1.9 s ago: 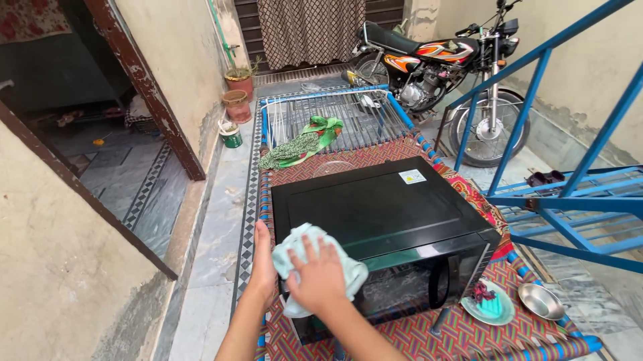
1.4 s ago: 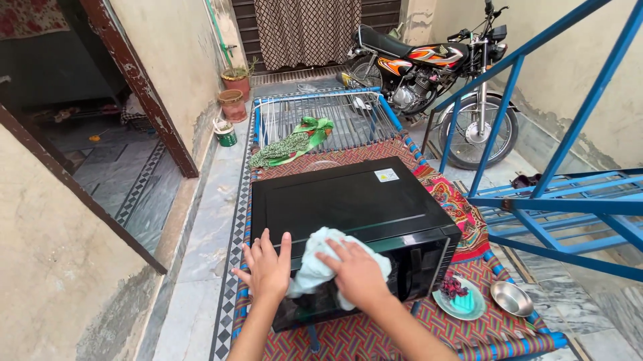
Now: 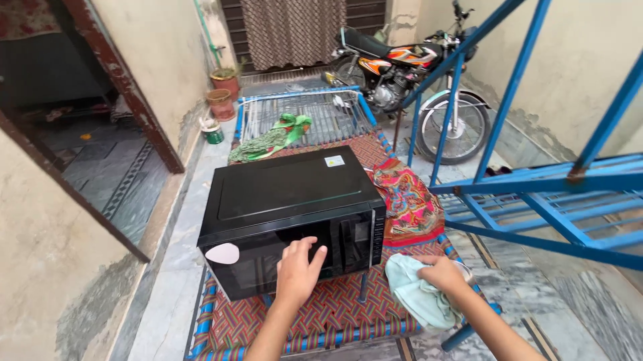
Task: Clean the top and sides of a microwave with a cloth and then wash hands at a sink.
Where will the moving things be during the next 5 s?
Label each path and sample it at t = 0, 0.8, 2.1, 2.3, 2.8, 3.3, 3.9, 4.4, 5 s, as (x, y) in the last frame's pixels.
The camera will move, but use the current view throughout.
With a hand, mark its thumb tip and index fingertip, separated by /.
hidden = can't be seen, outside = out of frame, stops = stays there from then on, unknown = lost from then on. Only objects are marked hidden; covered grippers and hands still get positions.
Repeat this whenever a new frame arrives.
light blue cloth: (418, 291) (445, 340) (504, 287) (490, 285) (443, 250) (364, 224) stops
left hand: (323, 249)/(313, 240) (343, 317)/(339, 304) (445, 258)/(431, 244) (439, 246)/(426, 233) (419, 173)/(413, 167) (419, 159)/(413, 154) (438, 172)/(429, 170) (411, 190)/(403, 188) (395, 216)/(388, 212)
right hand: (421, 275)/(414, 259) (435, 325)/(425, 307) (531, 272)/(513, 259) (515, 265)/(500, 253) (453, 213)/(449, 210) (440, 200)/(441, 198) (459, 201)/(456, 200) (435, 195)/(432, 195) (397, 203)/(398, 200)

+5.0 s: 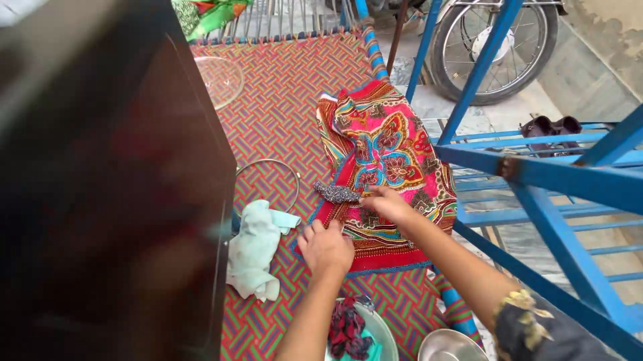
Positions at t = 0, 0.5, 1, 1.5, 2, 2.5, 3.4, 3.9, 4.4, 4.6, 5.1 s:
red patterned cloth: (384, 172) (386, 172) (418, 179) (384, 44) hidden hidden outside outside outside outside outside
steel wool scrubber: (338, 193) (300, 204) stops
left hand: (347, 239)/(334, 226) (333, 229)/(323, 223) (450, 19)/outside unknown
right hand: (361, 201)/(368, 189) (362, 221)/(354, 200) (420, 62)/(407, 40) unknown

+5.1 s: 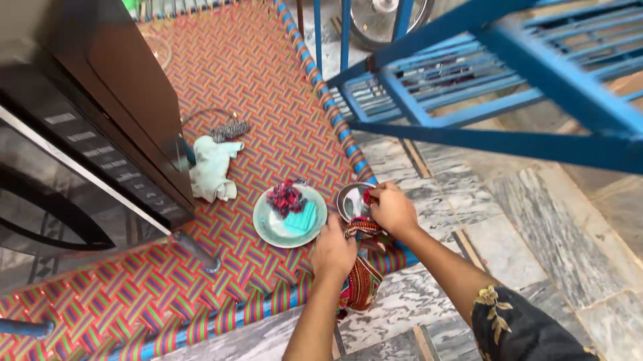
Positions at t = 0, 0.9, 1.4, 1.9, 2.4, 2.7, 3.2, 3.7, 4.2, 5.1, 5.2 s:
red patterned cloth: (362, 261) (368, 261) (363, 256) (354, 257) (348, 256) (347, 255) (261, 305) (243, 295) (245, 315) stops
small steel bowl: (355, 202) (355, 202) (355, 202) (367, 202) (366, 201) (361, 200) (347, 208) (355, 204) (355, 216) stops
left hand: (353, 238)/(336, 222) (354, 243)/(357, 223) (347, 245)/(343, 234) (319, 246)/(312, 240) (320, 246)/(313, 239) (315, 254)/(311, 245) (193, 259)/(175, 247) (251, 276)/(234, 255) (243, 258)/(234, 233) unknown
right hand: (374, 206)/(371, 194) (359, 196)/(369, 198) (368, 197)/(365, 197) (352, 199)/(365, 209) (352, 197)/(367, 210) (358, 196)/(367, 201) (348, 203)/(353, 201) (339, 217)/(343, 209) (353, 188)/(350, 193) unknown

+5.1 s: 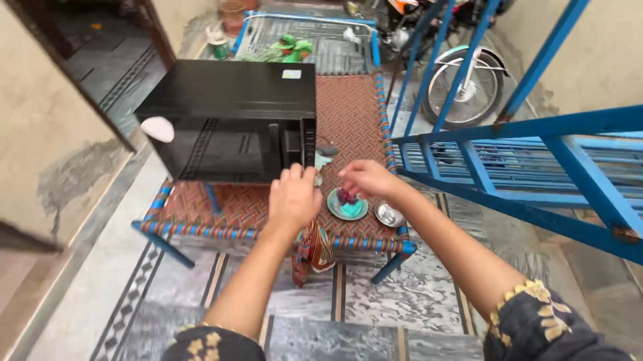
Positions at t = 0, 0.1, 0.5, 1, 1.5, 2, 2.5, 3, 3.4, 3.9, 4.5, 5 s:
left hand: (318, 185)/(313, 167) (304, 196)/(297, 181) (169, 264)/(156, 247) outside unknown
right hand: (342, 174)/(343, 179) (329, 185)/(327, 183) (188, 250)/(193, 248) outside unknown

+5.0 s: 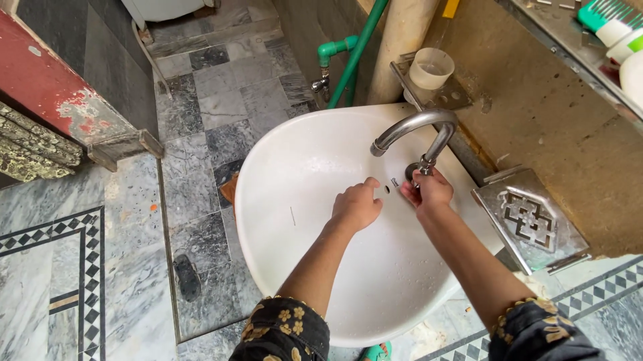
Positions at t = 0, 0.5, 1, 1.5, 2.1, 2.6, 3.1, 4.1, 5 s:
left hand: (379, 200)/(375, 184) (386, 196)/(377, 178) (378, 199)/(371, 179) (374, 179)/(364, 173) (356, 169)/(357, 180) (369, 171)/(365, 174) (350, 158)/(341, 146) (355, 165)/(359, 160) (348, 149)/(360, 160)
right hand: (417, 174)/(419, 166) (417, 185)/(419, 183) (417, 171)/(422, 170) (385, 169)/(375, 175) (354, 168)/(353, 160) (361, 156)/(356, 161) (355, 154)/(343, 144) (347, 144)/(349, 154) (353, 189)/(357, 181)

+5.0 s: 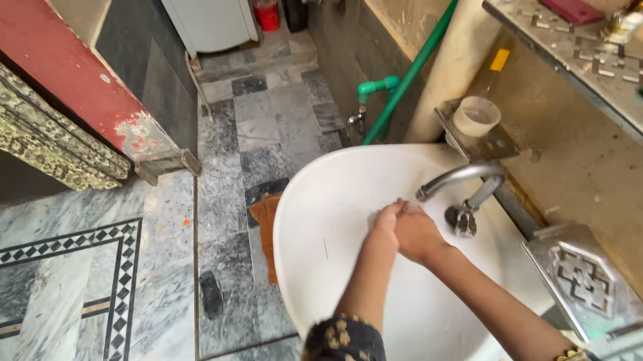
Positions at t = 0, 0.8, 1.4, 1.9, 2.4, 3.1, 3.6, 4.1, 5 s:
chrome tap knob: (464, 224) (466, 218) (459, 219) (455, 219) (447, 240) (447, 240) (447, 240) (447, 240) hidden
left hand: (391, 188)/(401, 199) (412, 208)/(412, 212) (401, 233)/(405, 229) (407, 228)/(411, 221) (385, 261)/(377, 250) outside/(386, 326) outside unknown
right hand: (396, 230)/(399, 221) (448, 221)/(453, 214) (458, 211)/(455, 226) (440, 216)/(462, 227) (411, 238)/(403, 237) outside outside unknown

